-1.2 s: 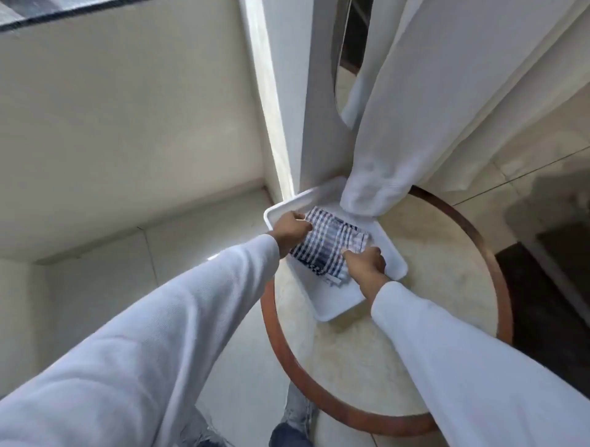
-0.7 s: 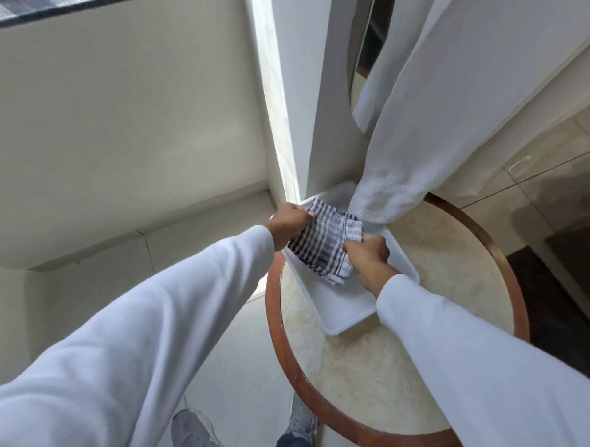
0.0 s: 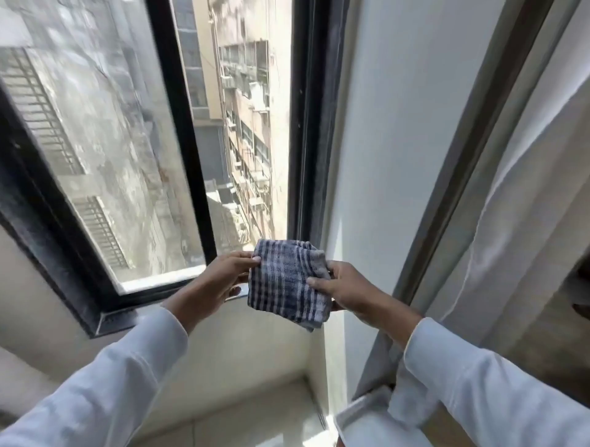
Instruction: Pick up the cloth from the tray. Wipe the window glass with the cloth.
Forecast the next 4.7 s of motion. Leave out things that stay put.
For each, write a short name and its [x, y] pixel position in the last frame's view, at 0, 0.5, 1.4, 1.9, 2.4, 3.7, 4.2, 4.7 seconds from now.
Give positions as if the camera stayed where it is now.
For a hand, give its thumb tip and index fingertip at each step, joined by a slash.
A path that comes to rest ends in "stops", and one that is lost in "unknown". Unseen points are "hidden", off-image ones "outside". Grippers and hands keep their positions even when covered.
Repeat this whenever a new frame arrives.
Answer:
folded checkered cloth: [289, 282] [142, 68] [65, 43] [55, 11] [84, 71] [214, 9] [247, 61] [221, 32]
left hand: [259, 262]/[269, 266] [88, 36]/[106, 38] outside outside outside [181, 36]/outside [182, 53]/outside [181, 53]/outside
right hand: [309, 280]/[305, 277] [163, 51]/[156, 23] [60, 81]/[37, 40] [65, 45]/outside [84, 96]/[48, 61] [201, 40]/[188, 1] [226, 75]/[235, 45] [213, 56]/[207, 39]

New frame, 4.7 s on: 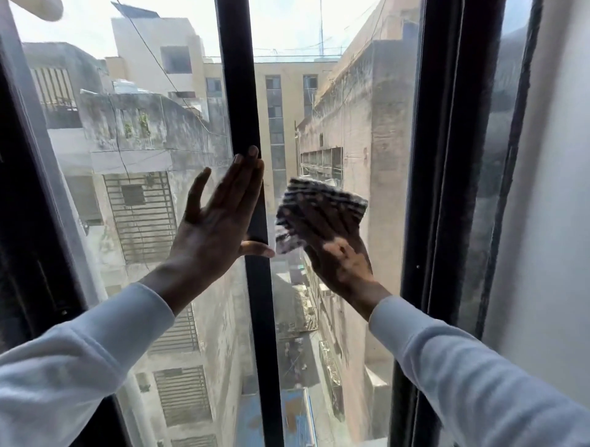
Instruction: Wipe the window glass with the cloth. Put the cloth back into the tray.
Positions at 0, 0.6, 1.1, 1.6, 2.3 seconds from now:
folded checkered cloth: [319, 213] [347, 226] [307, 335] outside outside
left hand: [271, 250]/[253, 161] [276, 247]/[256, 160] [267, 228]/[278, 250] outside outside
right hand: [308, 239]/[302, 219] [332, 241]/[330, 220] [362, 278]/[304, 288] outside outside

